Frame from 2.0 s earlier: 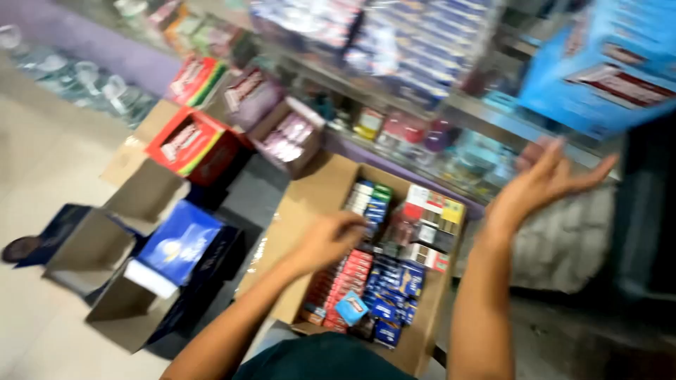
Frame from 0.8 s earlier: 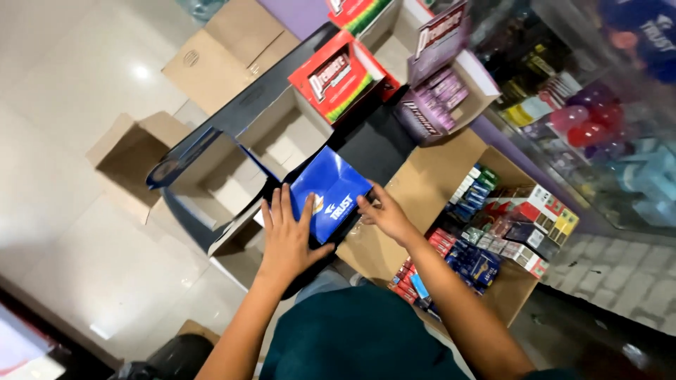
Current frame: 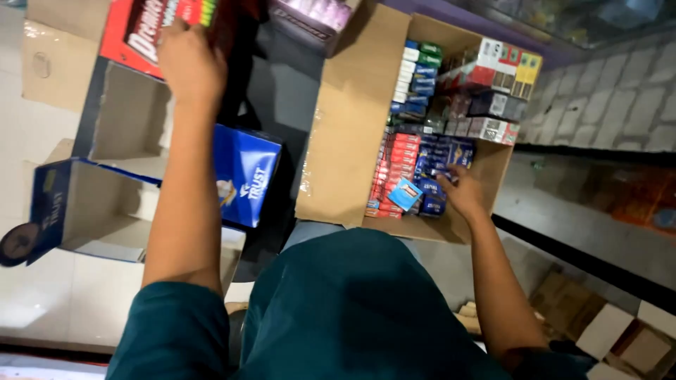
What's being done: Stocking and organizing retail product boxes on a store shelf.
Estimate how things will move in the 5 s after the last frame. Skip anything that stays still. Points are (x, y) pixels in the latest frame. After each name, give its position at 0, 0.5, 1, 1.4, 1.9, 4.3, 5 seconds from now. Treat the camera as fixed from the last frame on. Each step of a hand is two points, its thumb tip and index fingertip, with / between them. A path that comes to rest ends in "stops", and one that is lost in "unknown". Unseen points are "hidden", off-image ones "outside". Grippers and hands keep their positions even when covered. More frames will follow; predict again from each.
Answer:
small light blue packs: (405, 194) (410, 187) (373, 195) (382, 189) (395, 179) hidden outside
left hand: (213, 46)/(202, 40) (321, 79)/(318, 77) (397, 229)/(394, 225) (382, 214)/(381, 208) (394, 200)/(392, 166) unknown
right hand: (438, 178)/(449, 166) (404, 201)/(418, 176) (379, 186)/(378, 182) (374, 200)/(377, 198) (388, 198)/(391, 173) unknown

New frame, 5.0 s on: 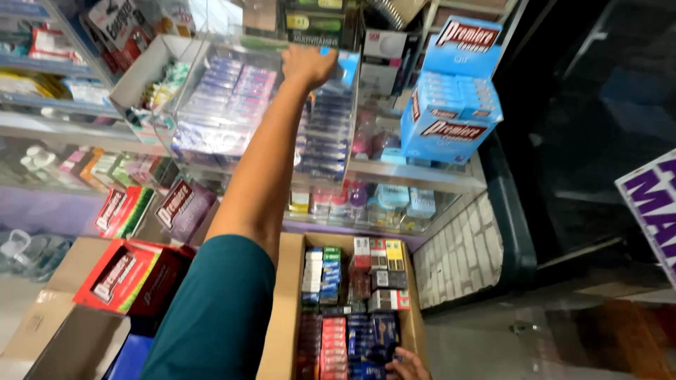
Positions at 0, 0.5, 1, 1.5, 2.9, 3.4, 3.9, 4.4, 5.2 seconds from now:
red Premiere display box: (132, 278) (132, 278) (132, 278) (132, 278) (187, 262) (212, 274) (267, 294) (270, 306) (248, 311)
left hand: (334, 50)/(318, 54) (317, 231)/(317, 226) outside outside (165, 271)/(154, 251) (176, 276)/(170, 258) (265, 331)/(253, 303) (194, 292)/(193, 284) (222, 314)/(203, 300)
right hand: (395, 361)/(398, 348) outside/(357, 377) (357, 367)/(356, 345) (355, 362)/(344, 313) (348, 360)/(338, 313) (343, 346)/(340, 316) (282, 300)/(285, 298) (292, 314)/(301, 292) (270, 286)/(270, 279)

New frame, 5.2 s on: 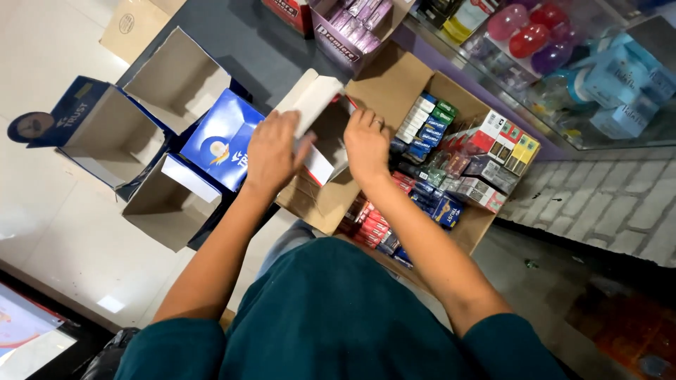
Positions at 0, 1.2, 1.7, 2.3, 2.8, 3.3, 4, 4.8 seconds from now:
red Premiere display box: (320, 137) (340, 126) (325, 146) (341, 150) (330, 147) (333, 140) stops
left hand: (309, 137)/(292, 109) (312, 152)/(294, 103) (274, 148)/(279, 133) (309, 150)/(280, 135) (319, 159)/(307, 138) (321, 155)/(295, 129) (318, 156)/(294, 131) (314, 156)/(294, 132)
right hand: (361, 125)/(365, 118) (388, 117)/(384, 121) (375, 127)/(380, 125) (373, 134)/(373, 127) (370, 132)/(371, 127) (390, 220)/(396, 183) (393, 221)/(396, 180) (397, 209)/(394, 177)

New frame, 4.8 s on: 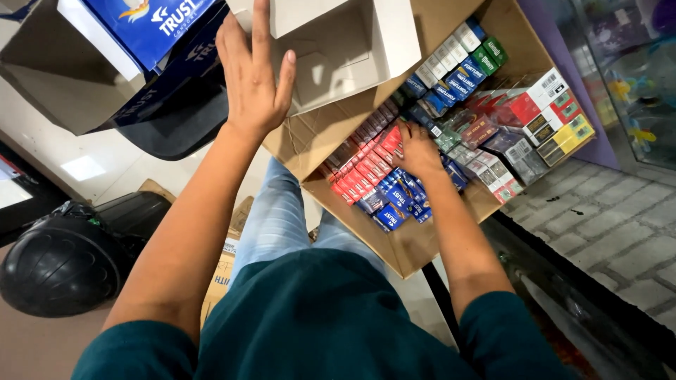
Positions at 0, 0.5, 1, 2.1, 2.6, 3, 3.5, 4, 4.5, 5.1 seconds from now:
red Premiere display box: (333, 51) (328, 52) (310, 40) (333, 72) (345, 61) (347, 62) (350, 59) (351, 58) (323, 52) (339, 50)
bunch of small red packs: (392, 140) (395, 139) (313, 89) (323, 93) (323, 93) (323, 93) (323, 93) (323, 93) (323, 93) (346, 98)
bunch of small red packs: hidden hidden hidden (364, 178) (364, 178) (363, 177) (368, 176) (484, 98) (321, 55) (350, 60)
left hand: (288, 59)/(256, 7) (286, 56)/(255, 5) (269, 59)/(254, 9) (272, 49)/(270, 14) (279, 36)/(268, 7) (290, 35)/outside (292, 34)/outside (301, 39)/outside (276, 56)/outside (338, 77)/(326, 50)
right hand: (393, 160)/(401, 119) (395, 161)/(407, 116) (342, 129)/(339, 49) (408, 156)/(400, 160) (361, 201)/(375, 174) (355, 202)/(370, 168) (362, 197)/(364, 167) (463, 137)/(526, 93) (350, 87)/(341, 26) (356, 79)/(393, 28)

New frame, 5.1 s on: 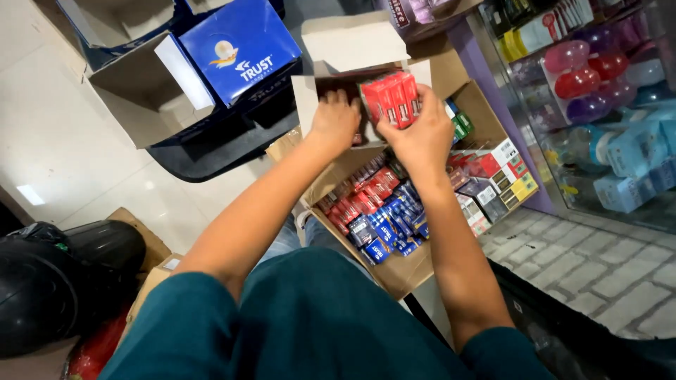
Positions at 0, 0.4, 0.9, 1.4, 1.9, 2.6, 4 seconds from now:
red Premiere display box: (359, 100) (359, 100) (345, 80) (344, 81) (347, 83) (345, 83) (357, 109)
bunch of small red packs: (357, 137) (353, 127) (348, 113) (352, 125) (355, 125) (356, 126) (356, 140)
bunch of small red packs: (391, 100) (387, 93) (346, 73) (336, 89) (341, 90) (336, 79) (389, 115)
left hand: (356, 119)/(349, 98) (356, 115)/(347, 107) (358, 126)/(339, 119) (343, 141)/(344, 129) (340, 144)/(350, 132) (340, 147)/(344, 133) (354, 162)/(357, 115)
right hand: (383, 118)/(415, 87) (381, 115)/(408, 80) (359, 92)/(355, 51) (349, 92)/(332, 71) (361, 93)/(349, 61) (333, 86)/(355, 58) (385, 197)/(390, 191)

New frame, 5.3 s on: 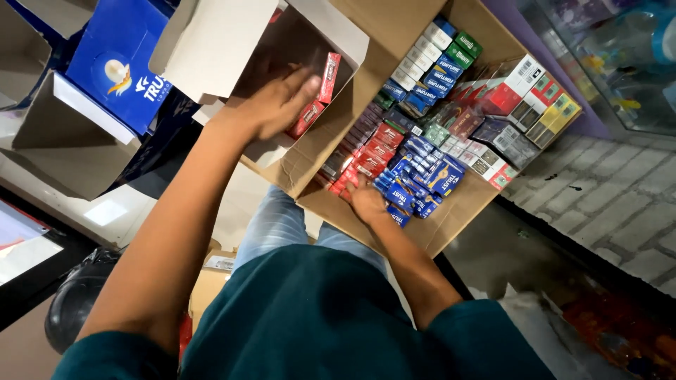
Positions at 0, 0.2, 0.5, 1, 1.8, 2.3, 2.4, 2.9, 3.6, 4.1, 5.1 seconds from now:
red Premiere display box: (283, 79) (284, 77) (296, 80) (301, 67) (290, 63) (300, 60) (303, 62) (307, 62) (314, 66) (319, 67) (321, 57)
bunch of small red packs: (306, 119) (304, 118) (301, 122) (319, 107) (318, 100) (316, 108) (313, 109) (310, 116) (340, 102) (337, 108) (341, 96)
bunch of small red packs: (330, 78) (329, 76) (345, 74) hidden hidden hidden hidden hidden hidden hidden hidden
small red packs with green edge: (345, 185) (344, 180) (340, 124) (290, 80) (295, 84) (298, 86) (306, 70) (314, 50) (321, 66) (318, 78) (332, 70)
left hand: (318, 94)/(306, 72) (313, 71)/(313, 67) (328, 88)/(336, 73) (318, 120)/(304, 97) (299, 90)/(299, 80) (290, 76)/(294, 72) (291, 73)/(295, 62) (309, 79)/(308, 66) (322, 79)/(324, 50) (325, 79)/(334, 59) (319, 87)/(325, 72)
right hand: (349, 196)/(348, 184) (347, 189)/(350, 166) (333, 142)/(350, 100) (312, 70)/(302, 50) (314, 71)/(296, 56) (312, 78)/(308, 68) (319, 83)/(313, 69) (322, 101)/(318, 81) (346, 69)/(331, 40) (334, 87)/(326, 64) (356, 80)/(347, 49)

